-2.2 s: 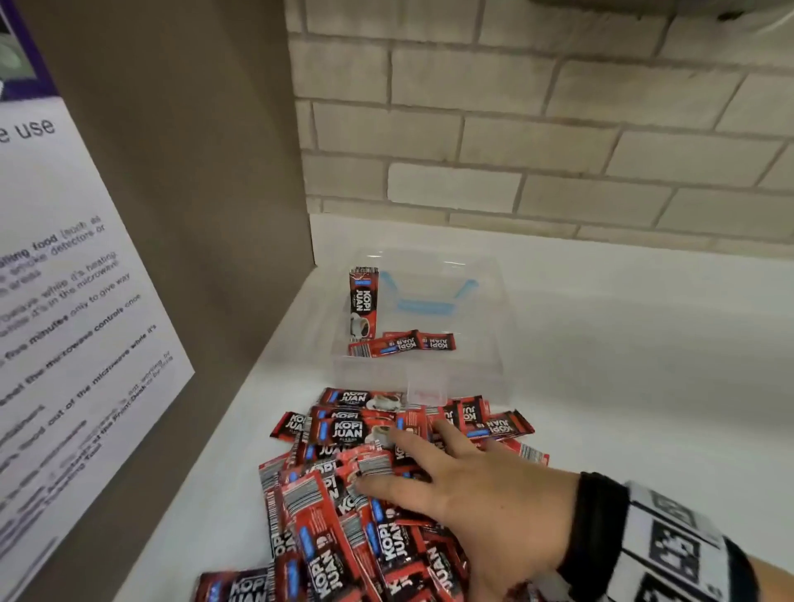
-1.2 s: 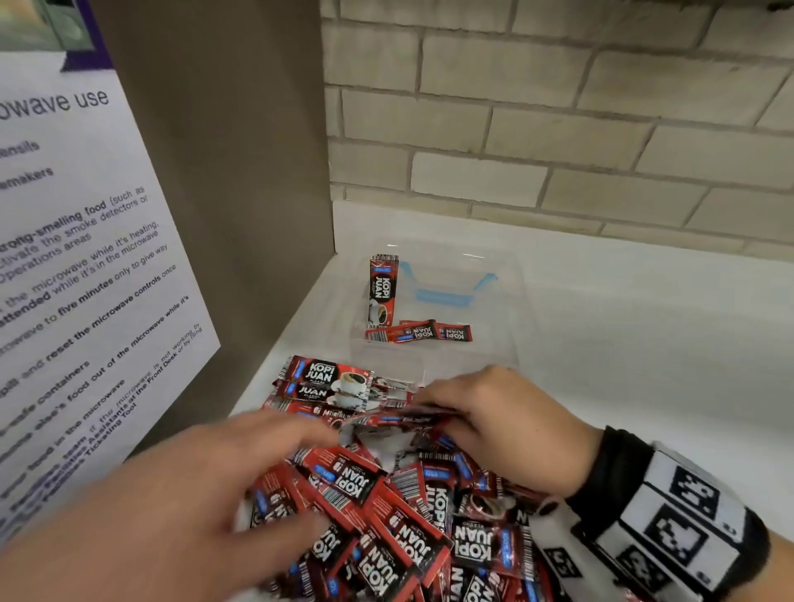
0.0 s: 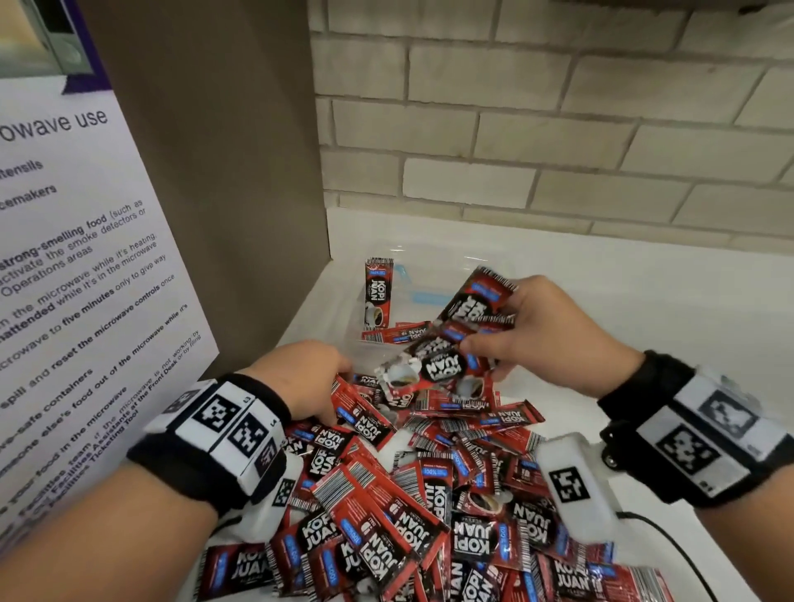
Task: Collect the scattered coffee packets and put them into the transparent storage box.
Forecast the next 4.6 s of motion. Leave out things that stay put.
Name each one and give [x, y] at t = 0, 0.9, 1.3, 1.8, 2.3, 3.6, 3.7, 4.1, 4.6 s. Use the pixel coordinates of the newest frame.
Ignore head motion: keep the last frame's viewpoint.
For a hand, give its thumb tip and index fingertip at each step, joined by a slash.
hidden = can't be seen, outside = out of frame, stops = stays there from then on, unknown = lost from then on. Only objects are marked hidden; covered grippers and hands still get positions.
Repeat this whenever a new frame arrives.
bunch of red coffee packets: [457, 333] [506, 314] [505, 314] [516, 323] [527, 309] [527, 329] [526, 323] stops
bunch of red coffee packets: [357, 410] [366, 417] [412, 302] [516, 282] hidden hidden hidden hidden hidden
left hand: [337, 420]/[354, 378] [326, 411]/[343, 401] [387, 323]/[387, 308] [502, 315]/[491, 295] [518, 370]/[516, 354] [517, 370]/[508, 335] [523, 366]/[514, 328] [515, 361]/[512, 328] [511, 368]/[497, 319]
right hand: [459, 348]/[460, 335] [512, 320]/[515, 305] [517, 317]/[521, 305] [521, 325]/[521, 306] [524, 325]/[525, 313] [525, 340]/[518, 290] [532, 361]/[515, 290] [524, 348]/[515, 281] [541, 354]/[517, 280]

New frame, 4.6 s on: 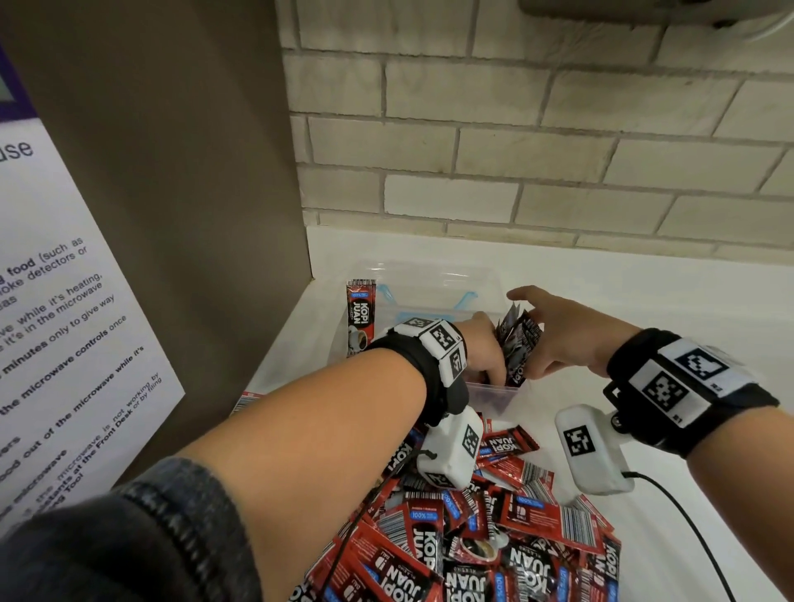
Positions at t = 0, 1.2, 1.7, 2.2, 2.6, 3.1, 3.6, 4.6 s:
bunch of red coffee packets: [517, 343] [520, 340] [521, 341] [522, 375] stops
bunch of red coffee packets: hidden hidden hidden hidden hidden [385, 487] [342, 384] [358, 308]
bunch of red coffee packets: hidden hidden hidden hidden hidden [461, 471] [456, 459] [517, 383]
left hand: [501, 392]/[486, 339] [514, 388]/[502, 333] [502, 387]/[493, 349] [417, 438]/[420, 373] outside/[411, 509] [379, 498]/[398, 448] [351, 392]/[345, 399] [363, 308]/[364, 302]
right hand: [532, 377]/[504, 299] [520, 373]/[508, 312] [514, 368]/[519, 288] outside/[408, 468] [507, 594]/[402, 493] [499, 468]/[425, 452] [494, 437]/[449, 433] [510, 370]/[499, 354]

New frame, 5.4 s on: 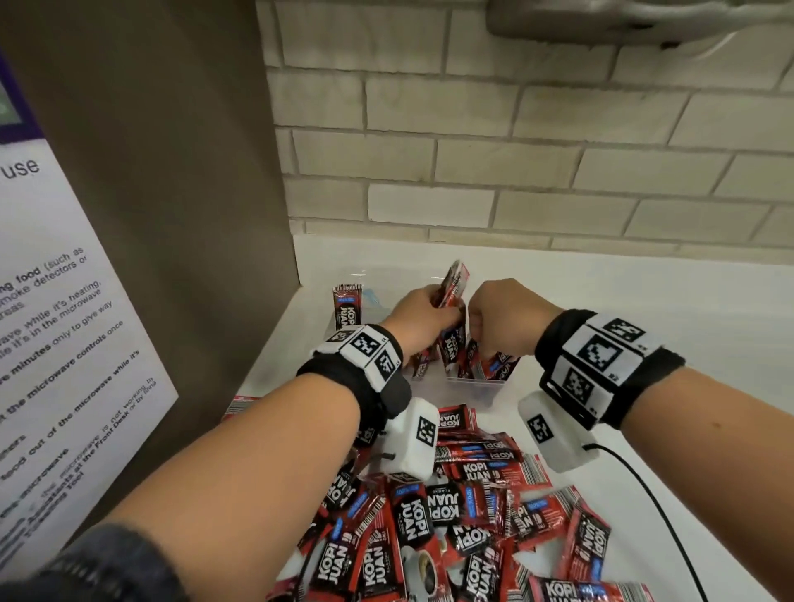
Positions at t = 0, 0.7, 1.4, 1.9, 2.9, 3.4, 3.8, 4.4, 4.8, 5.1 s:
bunch of red coffee packets: [499, 365] [491, 339] [498, 340] [493, 329] [495, 333] [499, 335] [502, 333] [485, 349] stops
bunch of red coffee packets: [449, 317] [479, 330] hidden hidden hidden hidden hidden hidden hidden hidden
left hand: [458, 315]/[463, 309] [479, 386]/[498, 329] [514, 389]/[475, 325] [491, 375]/[482, 314] [498, 391]/[487, 342] [479, 376]/[466, 330] [495, 376]/[489, 316] [471, 345]/[453, 266] [371, 479]/[349, 385] outside/[370, 462]
right hand: [482, 352]/[481, 339] [486, 348]/[494, 312] [504, 412]/[491, 363] [480, 374]/[484, 312] [490, 392]/[483, 336] [491, 399]/[484, 335] [500, 403]/[495, 326] [529, 371]/[532, 303] [482, 582]/[407, 428] [437, 524]/[386, 443]

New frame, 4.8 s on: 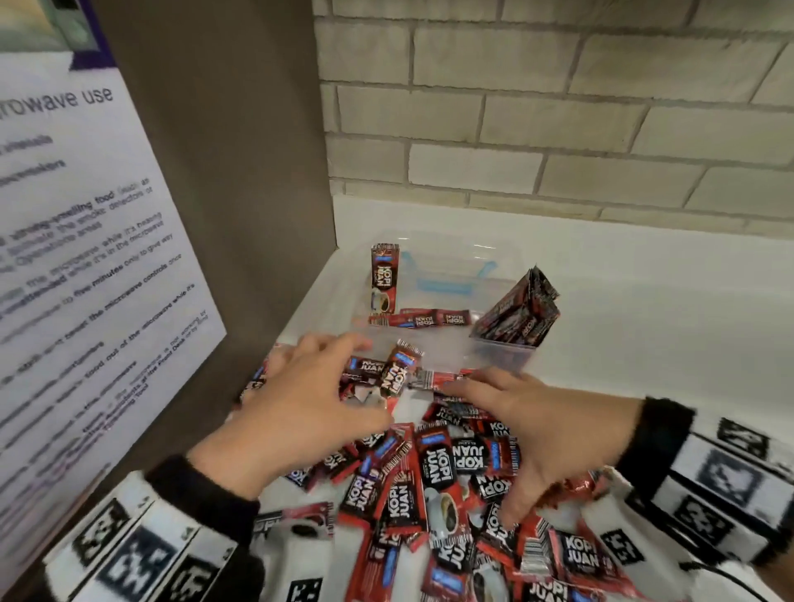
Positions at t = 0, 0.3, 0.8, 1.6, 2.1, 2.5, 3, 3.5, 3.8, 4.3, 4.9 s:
bunch of red coffee packets: hidden [458, 436] [466, 394] [503, 319] [485, 326] [496, 331] [496, 326] [519, 322] [521, 322] [524, 311] [525, 304]
bunch of red coffee packets: hidden hidden [399, 420] [402, 380] [383, 315] [436, 234] [483, 259] [498, 296] hidden hidden hidden
left hand: [402, 418]/[384, 334] [382, 575]/[400, 409] [377, 441]/[411, 387] [386, 400]/[387, 387] [373, 343]/[369, 354] [451, 253]/[465, 231] [494, 288]/[505, 283] [481, 337]/[501, 299] [481, 346]/[496, 336] [485, 333]/[499, 303] [502, 332]/[509, 310]
right hand: [502, 526]/[437, 382] [461, 472]/[416, 394] [502, 395]/[450, 357] [512, 321]/[500, 315] [482, 309]/[489, 310] [491, 326]/[482, 307] [491, 318]/[490, 312] [491, 293]/[503, 264] [487, 307]/[472, 290] [520, 267]/[510, 256] [532, 363]/[512, 255]

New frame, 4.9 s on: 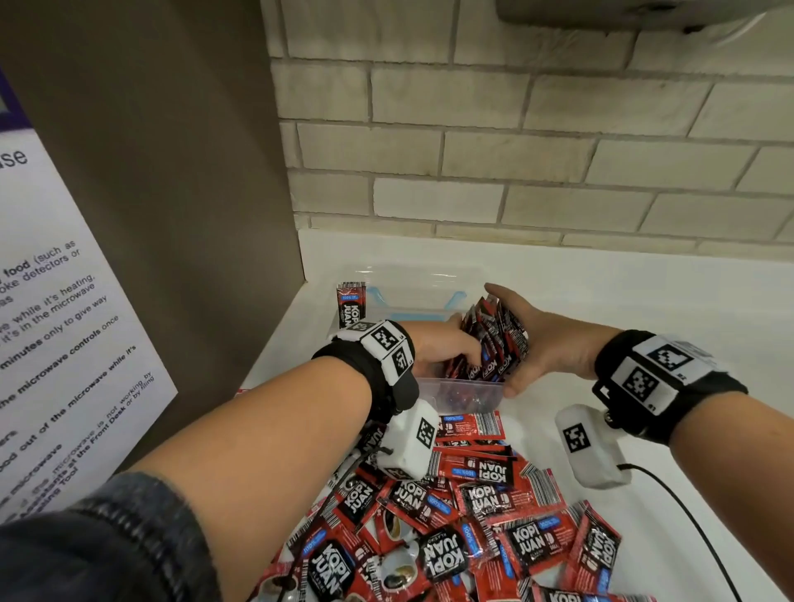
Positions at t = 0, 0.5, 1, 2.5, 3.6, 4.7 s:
bunch of red coffee packets: [494, 339] [497, 335] [500, 334] [484, 357] [484, 357] hidden
bunch of red coffee packets: hidden hidden hidden [479, 537] [453, 417] [425, 359]
bunch of red coffee packets: hidden hidden hidden [382, 501] [353, 464] [332, 438]
left hand: [473, 368]/[479, 343] [475, 376]/[478, 320] [477, 375]/[473, 307] outside/[436, 504] [336, 581]/[346, 422] [314, 498]/[322, 459]
right hand: [505, 401]/[478, 288] [494, 392]/[482, 302] [497, 395]/[490, 285] outside/[433, 490] [482, 418]/[455, 397] [431, 345]/[429, 343]

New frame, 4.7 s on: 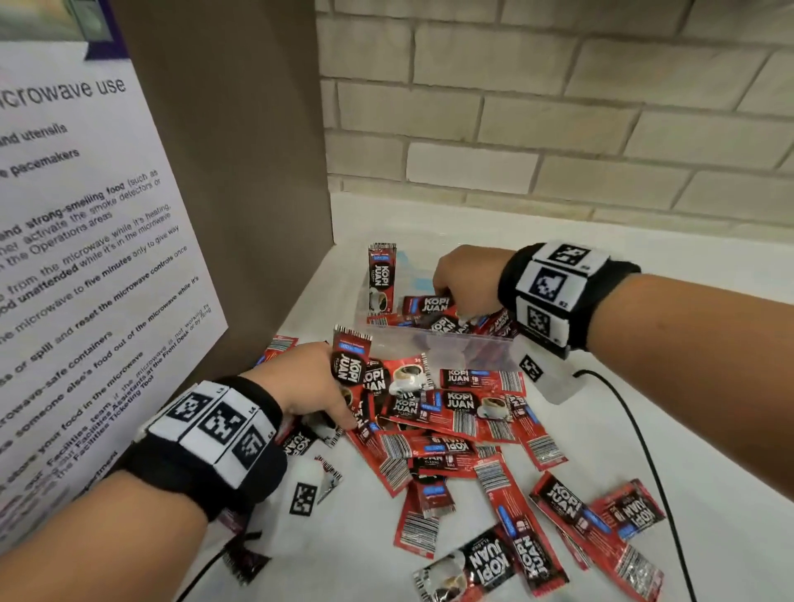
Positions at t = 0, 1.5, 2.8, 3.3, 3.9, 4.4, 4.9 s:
bunch of red coffee packets: [453, 317] [505, 327] [521, 306] [521, 306] hidden hidden hidden
bunch of red coffee packets: [366, 379] [444, 230] [480, 295] [485, 293] [508, 303] stops
left hand: [347, 431]/[354, 399] [464, 257]/[451, 253] [451, 318]/[475, 291] [462, 340]/[501, 316] [465, 342]/[464, 313] [488, 324]/[489, 303] [447, 315]/[477, 283]
right hand: [459, 304]/[457, 303] [481, 318]/[468, 312] [497, 282]/[498, 245] [551, 288]/[547, 260] [527, 346]/[514, 318] [521, 336]/[514, 310] [528, 352]/[514, 307]

